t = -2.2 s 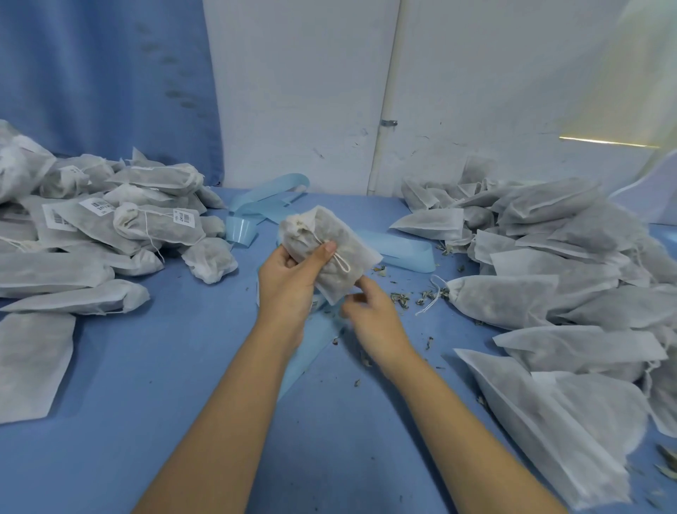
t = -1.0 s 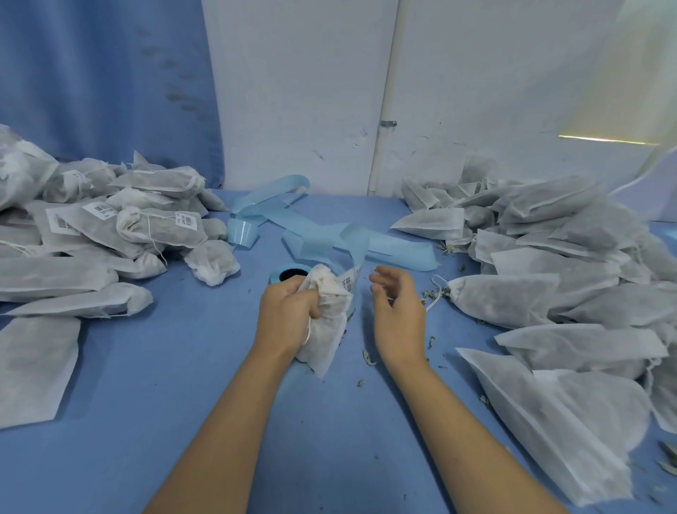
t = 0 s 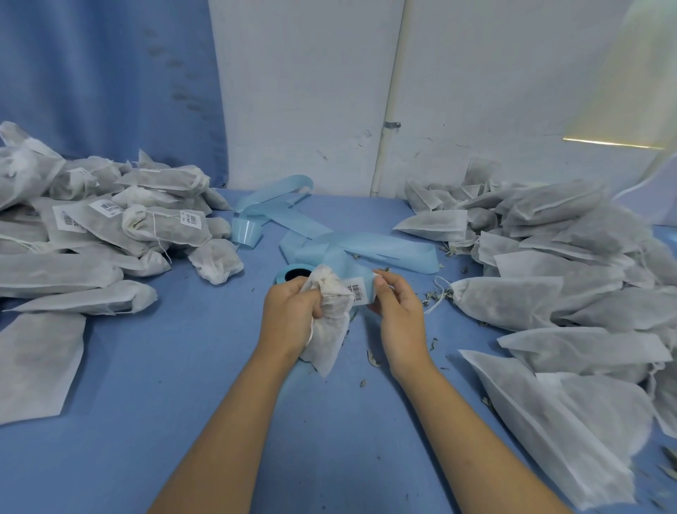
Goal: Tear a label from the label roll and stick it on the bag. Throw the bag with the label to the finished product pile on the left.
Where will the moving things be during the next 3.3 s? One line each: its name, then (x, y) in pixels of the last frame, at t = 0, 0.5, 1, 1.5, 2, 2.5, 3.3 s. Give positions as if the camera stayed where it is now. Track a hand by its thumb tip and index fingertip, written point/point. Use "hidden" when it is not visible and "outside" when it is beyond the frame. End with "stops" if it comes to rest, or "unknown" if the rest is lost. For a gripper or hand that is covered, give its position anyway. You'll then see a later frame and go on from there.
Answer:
white non-woven drawstring bag: (329, 318) (332, 315) (338, 275) (334, 276) (336, 274) (343, 268) (347, 266)
white barcode label: (357, 290) (397, 279) (390, 279) (343, 307) (347, 303) (354, 289) (350, 279)
left hand: (318, 306)/(305, 309) (319, 297)/(308, 306) (341, 273)/(338, 251) (345, 280)/(341, 259) (348, 270)/(345, 257) (348, 254)/(346, 257) (336, 255)/(351, 286)
right hand: (377, 278)/(366, 273) (412, 275)/(406, 267) (406, 290)/(417, 260) (363, 295)/(365, 250) (329, 299)/(362, 245) (334, 284)/(375, 257) (356, 265)/(342, 269)

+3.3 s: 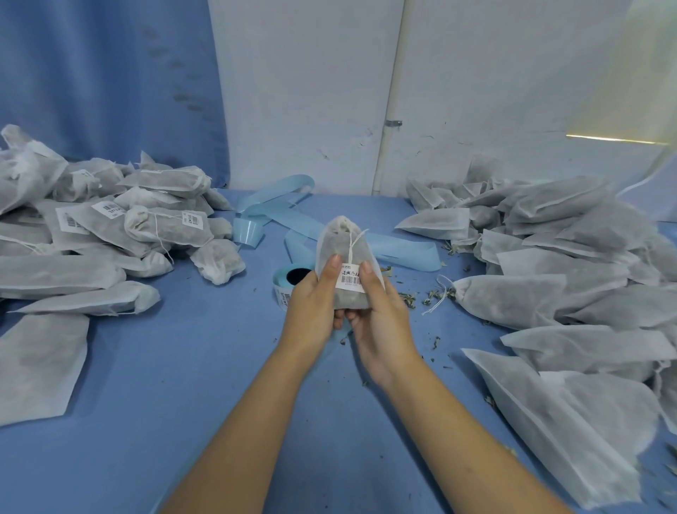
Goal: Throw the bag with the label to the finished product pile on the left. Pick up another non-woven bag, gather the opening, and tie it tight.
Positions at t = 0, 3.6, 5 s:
white non-woven drawstring bag: (348, 265) (118, 170) (118, 170)
white non-woven drawstring bag: (510, 300) (397, 260) (373, 252)
left hand: (337, 254)/(353, 286) (361, 284)/(378, 290) (359, 292)/(375, 265)

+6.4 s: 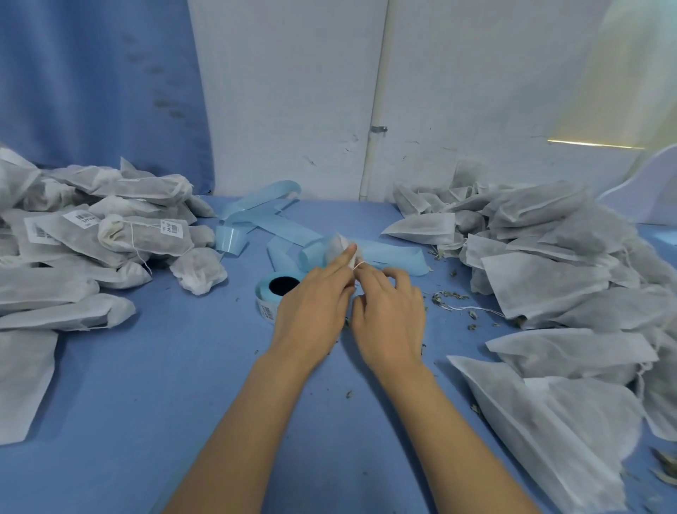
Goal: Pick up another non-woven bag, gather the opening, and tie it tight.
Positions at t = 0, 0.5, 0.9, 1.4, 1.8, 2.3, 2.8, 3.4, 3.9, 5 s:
white non-woven drawstring bag: (342, 252) (353, 287) (343, 289) (348, 277) (349, 277) (344, 286) (351, 290) (334, 292) (346, 291) (323, 264)
left hand: (349, 283)/(363, 255) (342, 277)/(344, 287) (321, 266)/(326, 275) (310, 265)/(317, 268) (314, 266)/(324, 270) (324, 270)/(336, 274) (337, 276)/(347, 282) (320, 269)/(330, 275) (328, 273)/(335, 278) (287, 257)/(287, 228)
right hand: (365, 296)/(355, 286) (362, 292)/(348, 267) (345, 301)/(336, 285) (347, 308)/(317, 283) (354, 302)/(318, 286) (361, 302)/(338, 276) (372, 269)/(362, 248) (339, 277)/(340, 275) (371, 264)/(374, 253) (351, 272)/(350, 265)

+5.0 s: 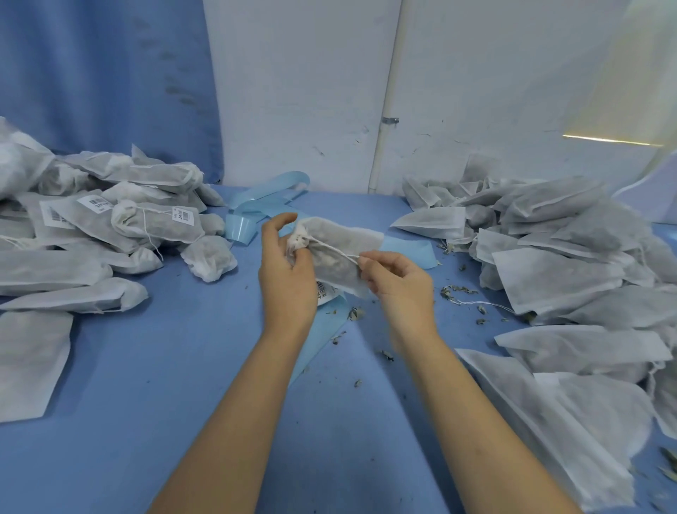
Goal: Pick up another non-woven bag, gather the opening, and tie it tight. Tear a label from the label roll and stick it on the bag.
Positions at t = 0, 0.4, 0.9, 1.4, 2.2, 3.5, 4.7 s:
label roll with blue backing: (278, 285) (278, 285) (278, 285) (282, 278) (287, 269) (286, 269) hidden
white non-woven drawstring bag: (333, 254) (334, 251) (320, 250) (321, 259) (332, 308) (329, 308) (330, 264)
left hand: (298, 246)/(299, 217) (297, 239)/(288, 214) (324, 240)/(311, 234) (310, 248)/(314, 244) (317, 279)/(316, 303) (318, 299)/(307, 295) (334, 259)/(331, 236)
right hand: (361, 263)/(361, 256) (356, 260)/(355, 259) (337, 267)/(341, 269) (369, 292)/(356, 327) (377, 280)/(367, 304) (359, 272)/(359, 258) (389, 270)/(399, 235)

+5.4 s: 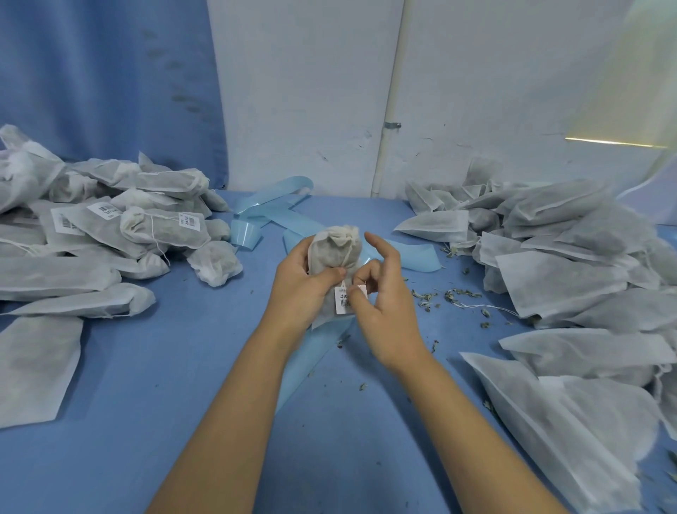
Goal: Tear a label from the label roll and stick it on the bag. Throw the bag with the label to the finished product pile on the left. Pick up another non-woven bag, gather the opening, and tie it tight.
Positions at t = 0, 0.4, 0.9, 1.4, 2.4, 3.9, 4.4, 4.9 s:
white non-woven drawstring bag: (334, 270) (332, 265) (339, 249) (349, 246) (52, 180) (79, 178) stops
white barcode label: (347, 299) (348, 295) (361, 269) (362, 262) hidden hidden hidden hidden
white non-woven drawstring bag: (553, 435) (553, 435) (553, 435) (553, 435) (553, 435) (465, 281) (368, 280) (402, 264)
left hand: (343, 270)/(344, 241) (339, 268)/(336, 232) (352, 246)/(347, 244) (360, 261)/(361, 272) (318, 241)/(283, 226) (417, 260)/(431, 259) (340, 269)/(358, 246) (387, 270)/(385, 294)
right hand: (352, 286)/(363, 235) (326, 286)/(369, 231) (346, 263)/(362, 248) (367, 249)/(347, 258) (364, 282)/(358, 269) unknown

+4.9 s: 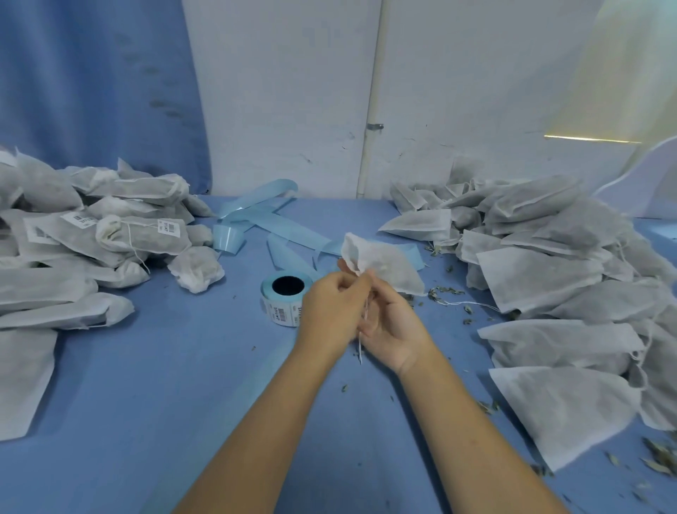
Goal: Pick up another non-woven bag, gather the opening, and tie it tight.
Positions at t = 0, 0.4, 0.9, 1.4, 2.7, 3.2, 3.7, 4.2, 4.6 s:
white non-woven drawstring bag: (381, 264) (365, 266) (367, 265) (383, 267) (370, 270) (389, 274) (385, 262) (364, 257) (318, 258)
left hand: (367, 270)/(366, 295) (359, 279)/(368, 283) (346, 291)/(361, 253) (321, 287)/(331, 273) (344, 285)/(348, 278) (358, 297)/(363, 271) (341, 289)/(342, 298) (342, 280)/(345, 286) (346, 281)/(349, 285)
right hand: (360, 273)/(337, 267) (362, 265)/(332, 280) (349, 282)/(338, 284) (362, 272)/(357, 265) (350, 277)/(341, 273) (357, 282)/(350, 277) (361, 278)/(350, 278) (369, 279)/(370, 290) (372, 290)/(358, 270)

